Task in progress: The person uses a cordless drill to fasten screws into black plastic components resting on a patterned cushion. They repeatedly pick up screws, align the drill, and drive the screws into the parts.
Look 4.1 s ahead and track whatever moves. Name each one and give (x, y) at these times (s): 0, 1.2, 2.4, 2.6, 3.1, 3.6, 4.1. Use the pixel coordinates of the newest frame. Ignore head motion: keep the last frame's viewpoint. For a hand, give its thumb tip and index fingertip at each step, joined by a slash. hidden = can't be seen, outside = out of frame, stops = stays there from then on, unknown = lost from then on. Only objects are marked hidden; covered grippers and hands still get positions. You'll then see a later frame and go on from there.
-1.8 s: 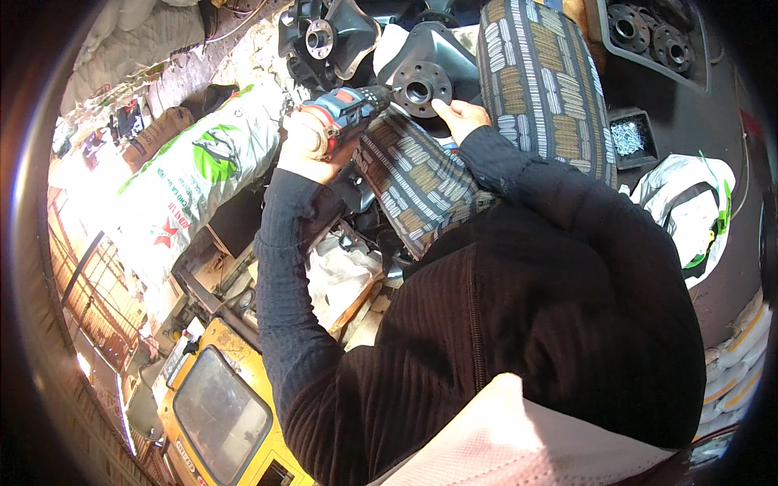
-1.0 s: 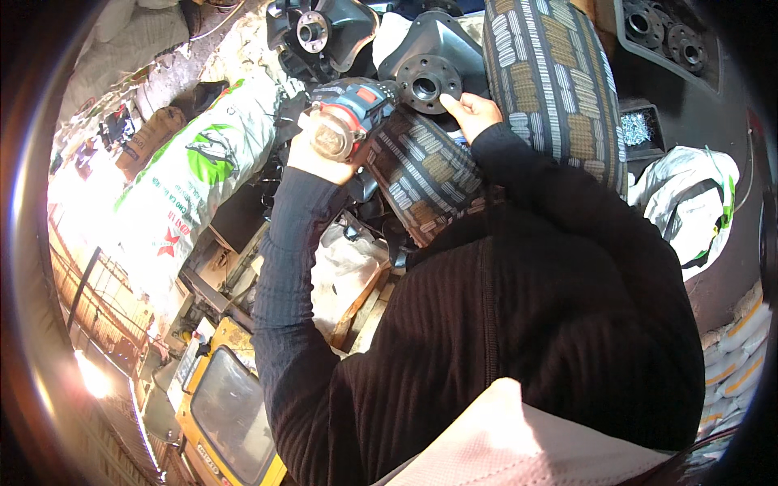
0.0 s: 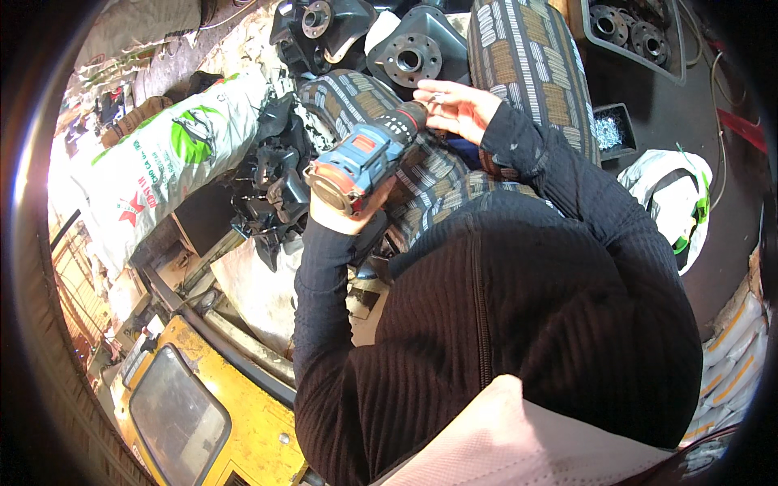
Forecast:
blue and red cordless drill: (362, 158) (345, 180) (359, 121) (367, 123) (356, 130) (371, 176) (366, 166)
left hand: (388, 184)/(381, 156) (361, 210)/(345, 169) (363, 148)/(359, 121) (369, 148)/(380, 115) (380, 156)/(371, 130) (392, 212)/(384, 178) (381, 200)/(380, 168)
right hand: (443, 93)/(422, 86) (431, 119)/(420, 122) (434, 82)/(435, 90) (435, 85)/(435, 92) (452, 96)/(449, 79) (464, 126)/(445, 68) (463, 128)/(438, 72)

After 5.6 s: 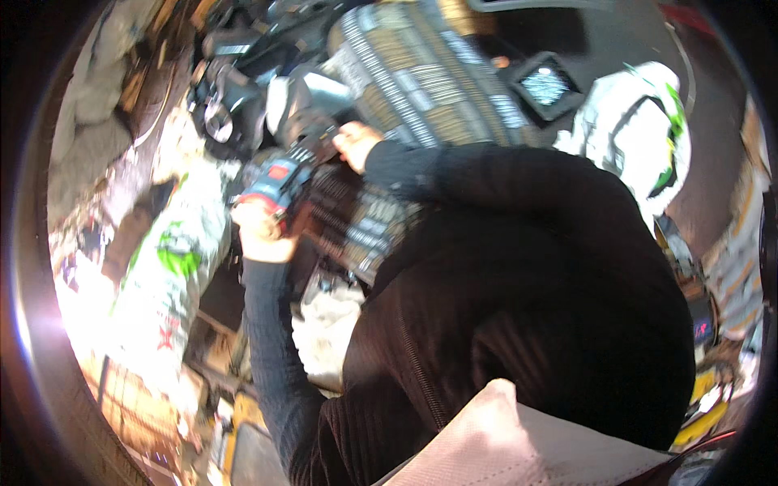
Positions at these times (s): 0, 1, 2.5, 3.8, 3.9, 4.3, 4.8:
blue and red cordless drill: (280, 182) (324, 253) (325, 268) (257, 180) (255, 181) (262, 190) (284, 180)
left hand: (303, 215)/(286, 183) (350, 265)/(328, 251) (349, 285)/(332, 271) (278, 205)/(257, 180) (271, 205)/(257, 177) (274, 201)/(271, 177) (299, 205)/(278, 180)
right hand: (333, 140)/(337, 134) (544, 65)/(540, 62) (389, 162)/(322, 149) (329, 120)/(314, 104) (330, 121)/(315, 107) (338, 126)/(321, 112) (331, 109)/(319, 93)

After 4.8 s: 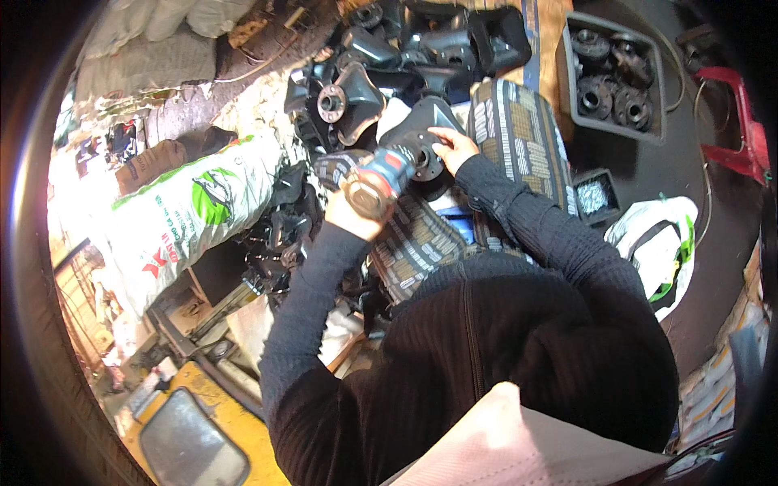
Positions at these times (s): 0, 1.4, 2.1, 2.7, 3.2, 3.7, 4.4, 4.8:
blue and red cordless drill: (382, 180) (434, 272) (411, 288) stops
black plastic horn with metal flange: (424, 140) (292, 189) hidden hidden hidden hidden hidden hidden
black plastic horn: hidden (345, 284) (360, 273) (270, 263) (433, 162) (442, 164) (433, 163) (444, 166)
round metal flange with holes: hidden hidden hidden hidden (634, 67) (626, 51) (422, 171) (438, 167)
left hand: (388, 206)/(378, 177) (432, 302)/(426, 283) (381, 250)/(376, 245) (260, 268)/(261, 270) (384, 150)/(387, 142) (427, 185)/(413, 155) (433, 158)/(426, 144) (417, 148)/(409, 131)
right hand: (434, 147)/(430, 129) (251, 182)/(243, 168) (325, 447)/(300, 419) (666, 151)/(665, 135) (631, 85)/(643, 68) (626, 57)/(631, 36) (459, 184)/(433, 162) (632, 182)/(636, 170)

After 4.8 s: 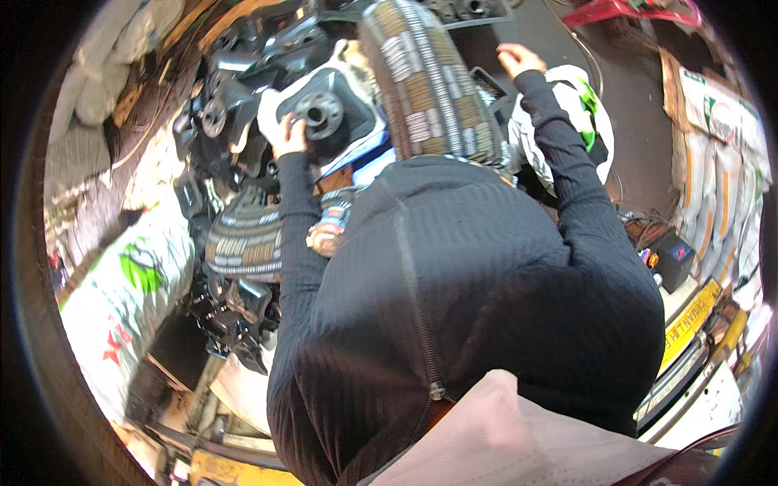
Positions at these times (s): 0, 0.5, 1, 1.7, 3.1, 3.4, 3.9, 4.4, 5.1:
handful of small silver screws: hidden hidden hidden (466, 98) (464, 75) (406, 89) (348, 108) (350, 94) (344, 97)
left hand: (298, 123)/(287, 114) (280, 196)/(269, 188) (291, 207)/(277, 199) (289, 197)/(278, 188) (401, 87)/(398, 67) (389, 103)/(379, 94) (349, 134)/(340, 123) (288, 131)/(287, 125) (305, 117)/(298, 116)
right hand: (497, 55)/(495, 46) (464, 103)/(463, 86) (459, 106)/(464, 91) (474, 89)/(468, 90) (470, 39)/(483, 67) (402, 52)/(414, 76) (326, 78)/(330, 95) (339, 79)/(339, 89) (342, 84)/(329, 90)

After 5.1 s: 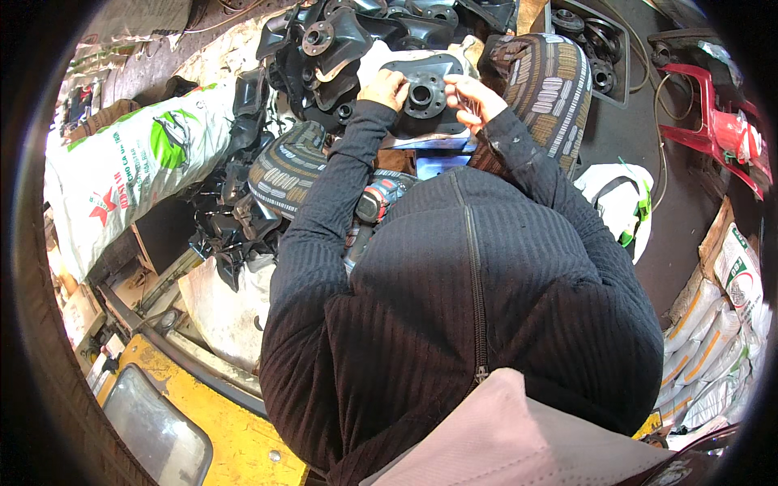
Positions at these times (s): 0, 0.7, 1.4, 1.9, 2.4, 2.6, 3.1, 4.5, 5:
blue and red cordless drill: (378, 199) (378, 199) (378, 199) (378, 199) (378, 199) (378, 199) (376, 206) (374, 113) (359, 102)
round metal flange with holes: (422, 95) (420, 92) (413, 91) (404, 90) (413, 92) (412, 93) (414, 96) (410, 103) (409, 102)
left hand: (408, 88)/(402, 83) (404, 88)/(402, 82) (395, 83)/(392, 79) (386, 81)/(385, 79) (392, 80)/(391, 81) (390, 81)/(390, 81) (373, 237)/(349, 211) (373, 146)/(351, 117) (353, 133)/(340, 113)
right hand: (463, 83)/(448, 80) (455, 84)/(447, 84) (434, 88)/(437, 91) (424, 90)/(428, 92) (430, 95)/(439, 101) (431, 96)/(440, 101) (431, 98)/(441, 101) (427, 102)/(436, 106) (427, 103)/(436, 107)

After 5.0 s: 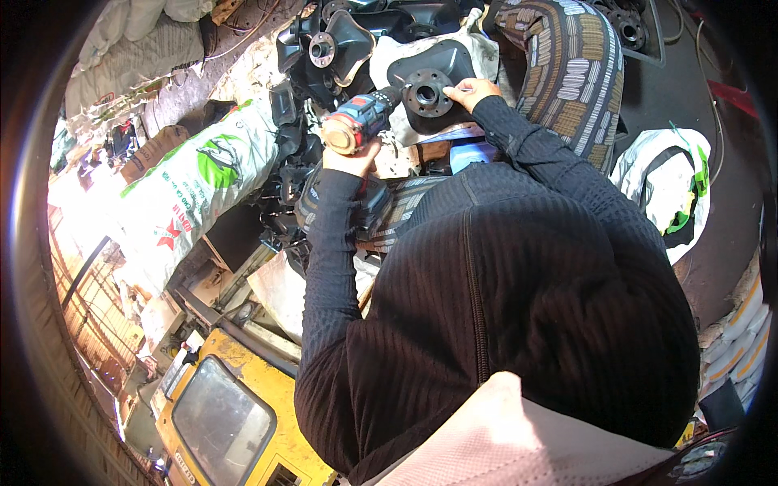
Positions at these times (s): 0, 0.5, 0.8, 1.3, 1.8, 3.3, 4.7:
blue and red cordless drill: (359, 120) (392, 128) (360, 126) (358, 115) (359, 113) (346, 170) (361, 122)
left hand: (372, 141)/(356, 123) (385, 150)/(376, 118) (369, 153)/(354, 120) (372, 141)/(351, 119) (373, 133)/(353, 113) (366, 198)/(365, 183) (373, 148)/(353, 123)
right hand: (444, 92)/(457, 92) (442, 92)/(456, 93) (442, 91)/(455, 92) (442, 91)/(455, 92) (442, 91)/(455, 93) (428, 93)/(420, 108) (462, 85)/(465, 88)

